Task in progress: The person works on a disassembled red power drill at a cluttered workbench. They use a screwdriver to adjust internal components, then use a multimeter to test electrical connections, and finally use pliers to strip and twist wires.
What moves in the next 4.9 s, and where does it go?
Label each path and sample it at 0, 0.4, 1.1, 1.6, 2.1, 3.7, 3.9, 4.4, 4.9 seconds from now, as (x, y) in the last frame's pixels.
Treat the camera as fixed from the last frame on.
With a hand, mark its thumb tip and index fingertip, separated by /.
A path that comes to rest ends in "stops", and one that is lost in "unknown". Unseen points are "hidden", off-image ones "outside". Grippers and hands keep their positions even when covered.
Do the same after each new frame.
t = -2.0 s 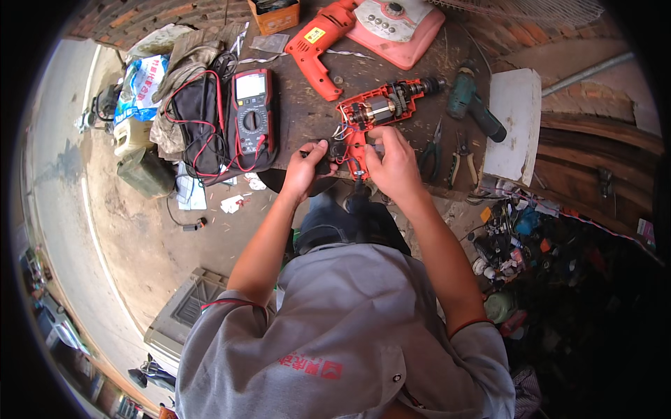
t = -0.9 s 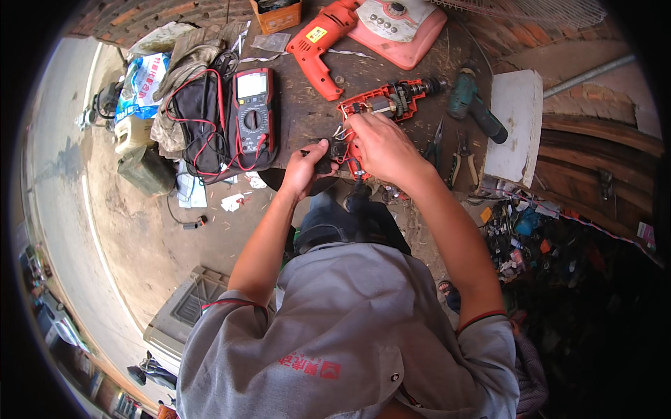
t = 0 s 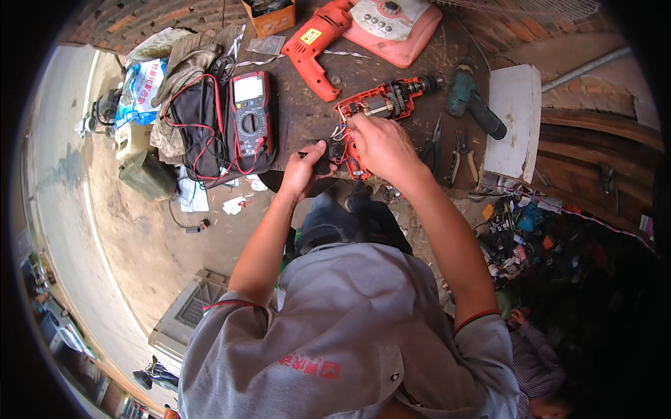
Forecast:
small screwdriver with clear and blue handle: hidden (374, 182) (340, 199) (337, 199) (346, 198) (365, 162) (384, 176) (405, 184) (401, 197)
black drill trigger switch: (318, 164) (317, 164) (315, 166) (316, 165) (313, 162) (303, 175) (317, 174) (340, 177) (345, 182)
left hand: (321, 142)/(329, 153) (319, 140)/(329, 152) (317, 144)/(327, 155) (315, 143)/(325, 154) (314, 138)/(323, 151) (278, 155)/(307, 161) (290, 154)/(320, 156) (331, 176)/(351, 162) (334, 188)/(357, 169)
right hand: (359, 135)/(355, 122) (383, 145)/(373, 156) (341, 160)/(334, 164) (335, 161)/(334, 162) (338, 171)/(335, 175) (356, 154)/(359, 155) (379, 168)/(378, 167) (422, 178)/(418, 176) (407, 195)/(413, 193)

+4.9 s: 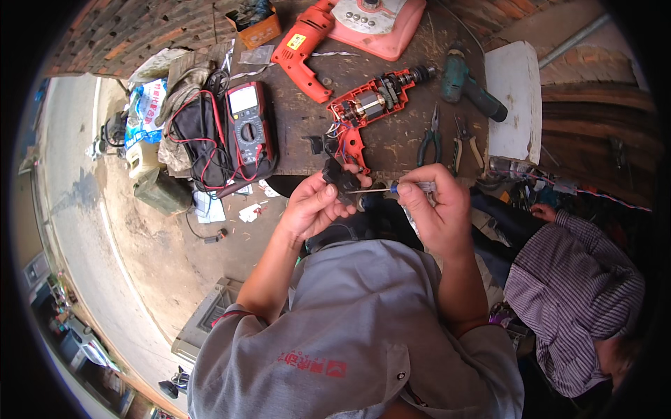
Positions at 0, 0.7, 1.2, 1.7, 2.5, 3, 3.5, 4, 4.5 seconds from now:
small screwdriver with clear and blue handle: (394, 189) (372, 209) (359, 210) (375, 212) (418, 189) (423, 188) (420, 185) (418, 199) (401, 183)
black drill trigger switch: (341, 179) (343, 187) (343, 189) (345, 190) (360, 195) (363, 192) (362, 193) (343, 182) (343, 178)
left hand: (329, 186)/(353, 166) (326, 194)/(355, 172) (324, 192)/(358, 175) (326, 193)/(359, 178) (352, 183)/(367, 181) (356, 183)/(369, 183) (351, 182)/(367, 179) (320, 183)/(356, 161) (314, 169)/(356, 169)
right hand: (399, 186)/(406, 184) (369, 214)/(375, 205) (375, 218)/(367, 203) (378, 216)/(365, 192) (425, 180)/(421, 163) (432, 175)/(427, 161) (426, 184)/(429, 158) (420, 198)/(434, 180) (405, 180)/(414, 159)

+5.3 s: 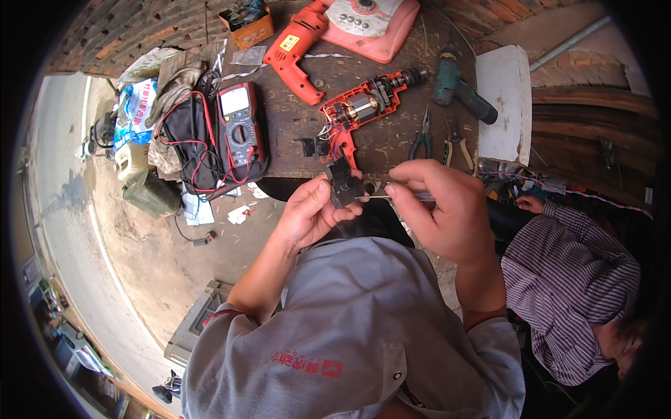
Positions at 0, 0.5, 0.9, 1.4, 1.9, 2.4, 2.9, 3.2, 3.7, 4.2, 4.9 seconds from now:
small screwdriver with clear and blue handle: (394, 197) (392, 191) (385, 186) (390, 167) (390, 162) (387, 160) (396, 161) (363, 166) (345, 170) (348, 172) (342, 174)
black drill trigger switch: (343, 183) (343, 184) (343, 185) (348, 186) (349, 187) (349, 188) (326, 195) (303, 182) (312, 176) (315, 166) (316, 165)
right hand: (395, 187)/(400, 175) (394, 175)/(393, 164) (398, 182)/(387, 160) (392, 158)/(386, 137) (387, 150)/(380, 132) (386, 149)/(382, 137) (392, 148)/(396, 142) (350, 167)/(352, 160) (338, 167)/(338, 162) (339, 169)/(339, 165) (337, 172)/(336, 168)

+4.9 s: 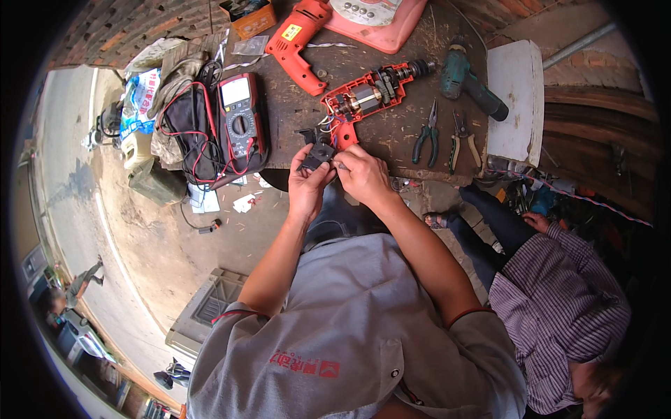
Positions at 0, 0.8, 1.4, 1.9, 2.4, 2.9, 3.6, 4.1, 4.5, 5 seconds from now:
small screwdriver with clear and blue handle: (344, 168) (359, 157) (356, 164) (354, 163) (355, 162) (356, 162) (354, 160) stops
left hand: (324, 164)/(312, 145) (329, 168)/(317, 145) (334, 167)/(321, 145) stops
right hand: (339, 165)/(338, 161) (346, 155)/(355, 148) (362, 165)/(363, 156) (361, 162)/(363, 154) (361, 161)/(363, 153) (358, 161)/(366, 158) (352, 163)/(365, 156) (350, 168)/(362, 153) (351, 170)/(364, 157) (345, 169)/(358, 161)

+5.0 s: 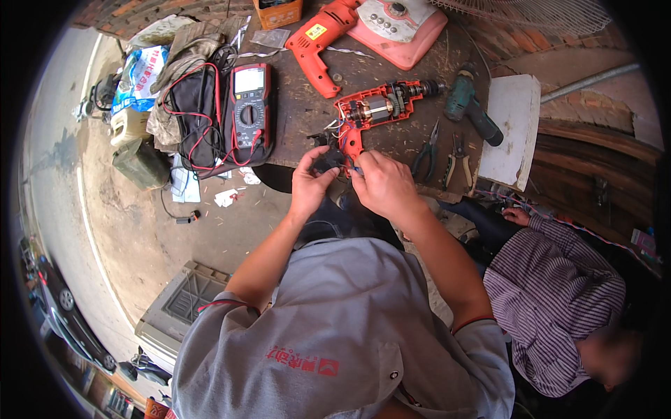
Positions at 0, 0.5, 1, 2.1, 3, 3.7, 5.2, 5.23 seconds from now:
small screwdriver with clear and blue handle: (358, 170) (359, 171) (359, 170) (380, 149) (351, 159) (345, 162) (374, 173) (374, 174)
left hand: (338, 170)/(329, 148) (338, 170)/(329, 149) (336, 172)/(328, 150) (329, 170)/(324, 151) (316, 172)/(313, 160) (316, 171)/(312, 159) (332, 176)/(336, 157) (332, 177)/(336, 157)
right hand: (350, 173)/(364, 167) (350, 172)/(362, 169) (351, 170)/(361, 164) (365, 142)/(371, 150) (338, 159)/(337, 153) (339, 161)/(341, 157) (376, 178)/(379, 168) (374, 179)/(378, 169)

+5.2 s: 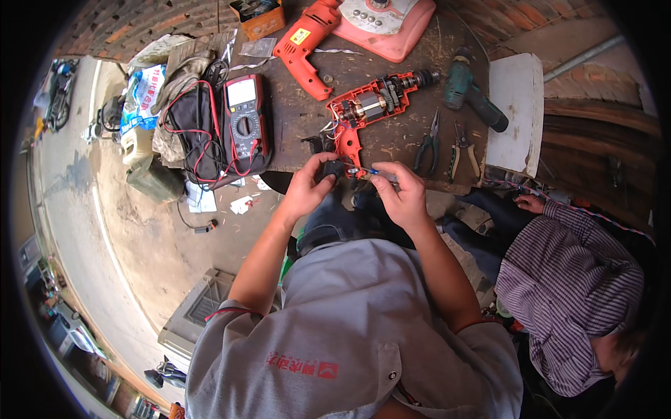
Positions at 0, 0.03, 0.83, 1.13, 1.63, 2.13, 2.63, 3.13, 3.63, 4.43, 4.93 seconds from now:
small screwdriver with clear and blue handle: (371, 172) (371, 173) (363, 171) (364, 171) (360, 175) stops
right hand: (374, 177)/(377, 167) (372, 178)/(375, 167) (366, 176)/(368, 167) (368, 173)/(370, 165) (357, 180)/(366, 173) (358, 183)/(366, 176) (357, 186)/(365, 177) (359, 186)/(372, 177) (357, 184)/(371, 178) (359, 181)/(369, 179) (354, 177)/(364, 175)

